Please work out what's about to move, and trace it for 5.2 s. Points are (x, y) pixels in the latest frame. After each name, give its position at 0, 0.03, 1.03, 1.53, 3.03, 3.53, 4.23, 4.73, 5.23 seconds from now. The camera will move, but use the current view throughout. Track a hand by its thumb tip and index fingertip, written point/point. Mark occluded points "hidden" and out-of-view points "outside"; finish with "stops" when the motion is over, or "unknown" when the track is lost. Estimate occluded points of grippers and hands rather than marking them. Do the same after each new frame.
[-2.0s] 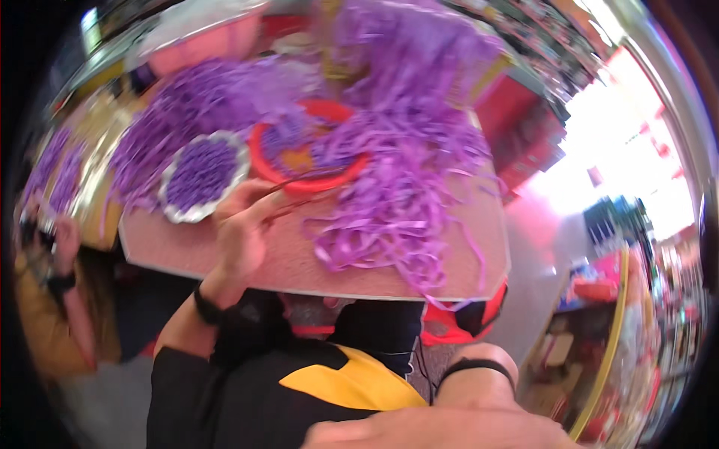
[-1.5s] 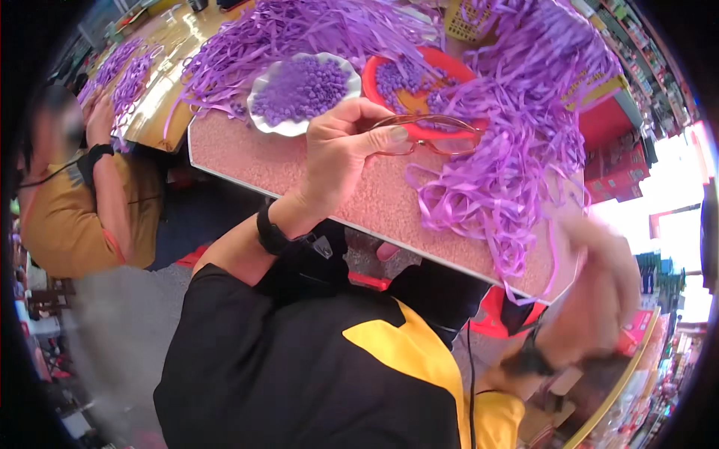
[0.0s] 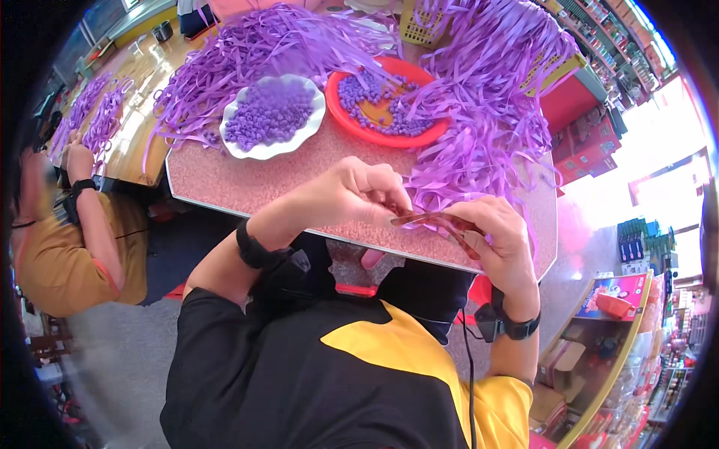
brown-framed eyeglasses: (436, 223) (436, 224) (497, 287) (510, 310) hidden hidden hidden hidden hidden
thin metal needle: hidden hidden hidden hidden hidden hidden (478, 155) (450, 128) hidden
left hand: (396, 217)/(406, 207) (395, 223)/(406, 212) (377, 311)/(376, 322) (382, 334)/(388, 345) (169, 255)/(202, 258) (401, 205)/(407, 191) (448, 140)/(448, 157) (423, 141)/(422, 153) (425, 138)/(422, 157)
right hand: (462, 230)/(460, 213) (462, 233)/(458, 216) (571, 365)/(592, 350) (616, 396)/(611, 395) (633, 363)/(676, 327) (504, 171)/(500, 160) (510, 152)/(507, 146) (508, 122)/(511, 108) (454, 159)/(445, 149)

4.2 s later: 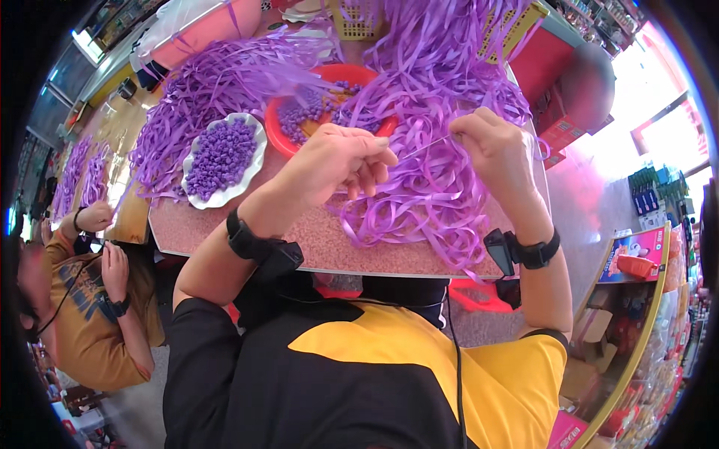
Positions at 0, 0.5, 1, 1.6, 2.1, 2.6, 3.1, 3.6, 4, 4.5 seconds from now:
thin metal needle: (425, 147) (382, 128) hidden hidden (388, 87) (387, 112) (384, 115) (389, 109) (385, 113) (384, 113)
left hand: (382, 142)/(390, 159) (356, 151)/(359, 163) (353, 149)/(356, 169) (344, 122)/(336, 120) (339, 127)/(338, 119) (336, 132)/(336, 122) (339, 111)/(338, 107) (328, 119)/(331, 113) (336, 125)/(335, 121) (329, 126)/(336, 117)
right hand: (466, 133)/(459, 128) (452, 101)/(450, 83) (398, 158)/(385, 152) (427, 103)/(417, 104) (402, 99)/(393, 100) (401, 115)/(394, 117) (397, 118)/(391, 121) (402, 117)/(396, 119) (397, 117)/(392, 120) (396, 118)/(391, 121)

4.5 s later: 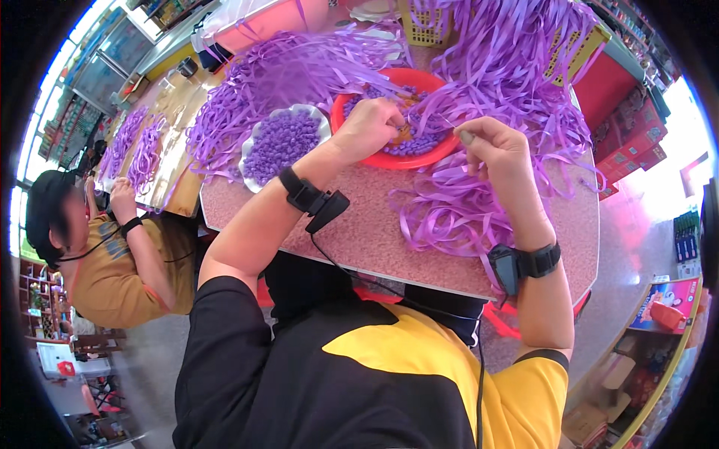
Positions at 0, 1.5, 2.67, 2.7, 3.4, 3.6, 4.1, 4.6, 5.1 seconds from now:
thin metal needle: (451, 126) (440, 128) (435, 143) (434, 144) (435, 139) (427, 148) (424, 154) stops
left hand: (394, 131)/(401, 122) (389, 128)/(392, 122) (413, 134)/(420, 130) (415, 137)/(423, 133) (278, 163)/(279, 156) (288, 168)/(288, 162) (301, 163)/(304, 160) (300, 160)/(303, 158) (308, 155)/(308, 153)
right hand: (461, 132)/(456, 134) (454, 138)/(449, 138) (456, 151)/(442, 142) (455, 151)/(442, 142) (450, 149)/(442, 143) (442, 159)/(435, 153) (443, 163)/(436, 157) stops

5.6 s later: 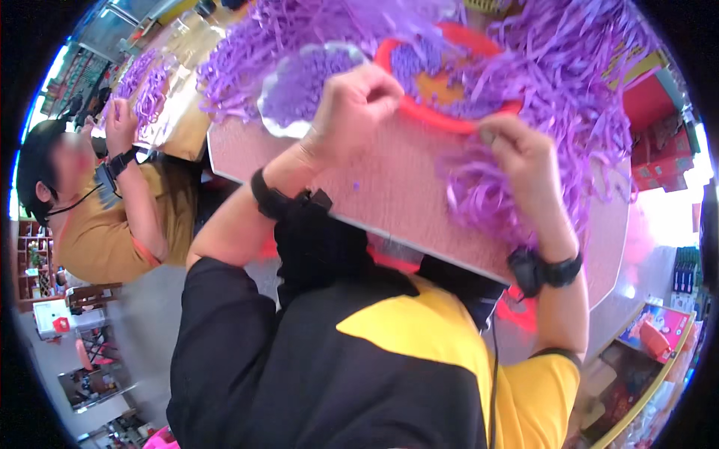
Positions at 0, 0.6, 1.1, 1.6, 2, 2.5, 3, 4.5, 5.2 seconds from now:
thin metal needle: hidden hidden hidden hidden hidden (474, 114) (485, 113) (486, 123) hidden
small purple bead: (356, 186) hidden hidden hidden hidden hidden (463, 95) (479, 122) hidden
left hand: (393, 98)/(396, 95) (332, 200)/(341, 194) (371, 250)/(385, 235) (409, 246)/(414, 230) (412, 229)/(415, 222) (401, 265)/(404, 261) (450, 97)/(464, 90) (468, 117)/(479, 111) (447, 156)/(452, 144)
right hand: (490, 139)/(481, 128) (530, 134)/(516, 116) (510, 104)/(504, 103) (509, 129)/(503, 123) (510, 122)/(497, 117) (498, 127)/(483, 111) (513, 132)/(498, 115) (505, 141)/(495, 122) (556, 107)/(538, 97)

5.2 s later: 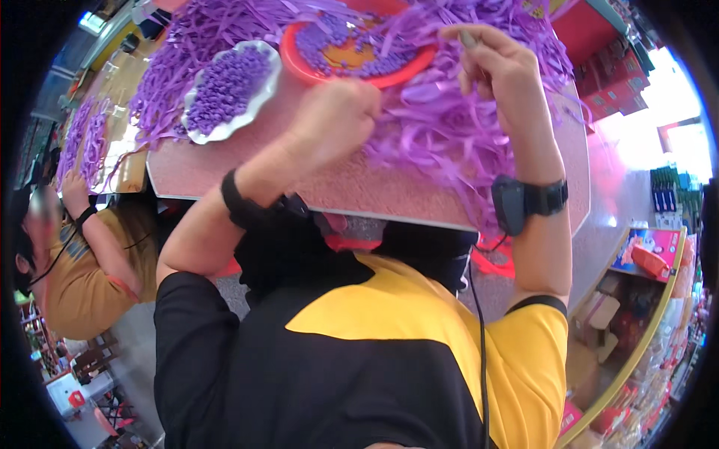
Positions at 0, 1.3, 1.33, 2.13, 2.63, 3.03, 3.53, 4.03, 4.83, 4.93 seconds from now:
thin metal needle: hidden hidden hidden hidden hidden hidden hidden (389, 67) (391, 82) (391, 84)
purple ribbon strand: hidden (524, 183) (525, 183) (447, 42) (407, 67) (404, 57) (352, 56) (367, 68) (368, 79) (369, 81)
left hand: (371, 120)/(373, 108) (462, 175)/(477, 166) (472, 183)/(485, 174) (390, 57)/(404, 65) (387, 67)/(393, 81) (366, 58)/(375, 71) (340, 49)/(362, 34) (360, 71)/(370, 57) (368, 85)/(372, 58) (367, 86)/(373, 60)
right hand: (468, 41)/(448, 38) (608, 60)/(587, 53) (605, 60)/(584, 53) outside (443, 29)/(433, 32) (453, 40)/(445, 43) (435, 55)/(431, 52) (424, 70)/(408, 61) (418, 81)/(404, 77) (420, 86)/(400, 77)

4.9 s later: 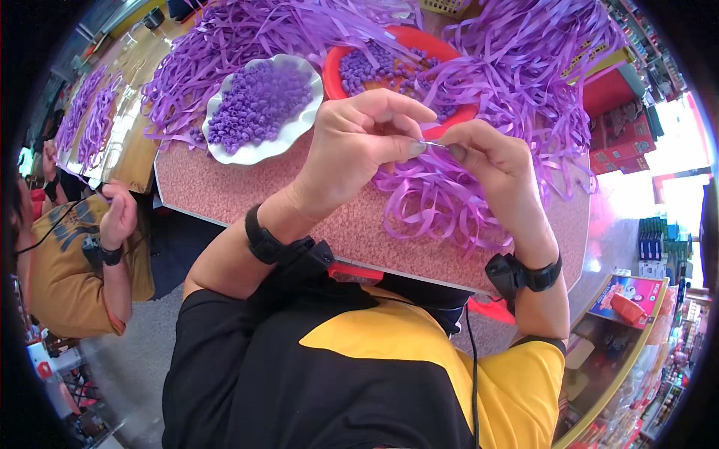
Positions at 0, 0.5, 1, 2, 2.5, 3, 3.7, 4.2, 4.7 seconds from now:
thin metal needle: (435, 144) (439, 153) (462, 139) (458, 150) (455, 156) (451, 161) hidden hidden hidden
purple ribbon strand: (424, 146) (434, 154) (439, 136) (433, 148) (452, 157) (450, 162) (455, 149) (465, 156) (474, 155)
left hand: (416, 146)/(428, 119) (417, 153)/(432, 131) (407, 132)/(409, 132) (429, 164)/(436, 140) (440, 163)/(440, 152) (440, 165)/(437, 161) (437, 151)/(439, 136) (465, 174)/(467, 143) (461, 155)/(456, 146)
right hand: (462, 151)/(446, 139) (457, 158)/(451, 154) (480, 155)/(474, 124) (456, 152)/(457, 143) (468, 162)/(462, 153) (467, 167)/(460, 159) (482, 168)/(466, 155) (486, 163)/(472, 149) (490, 161)/(483, 151)

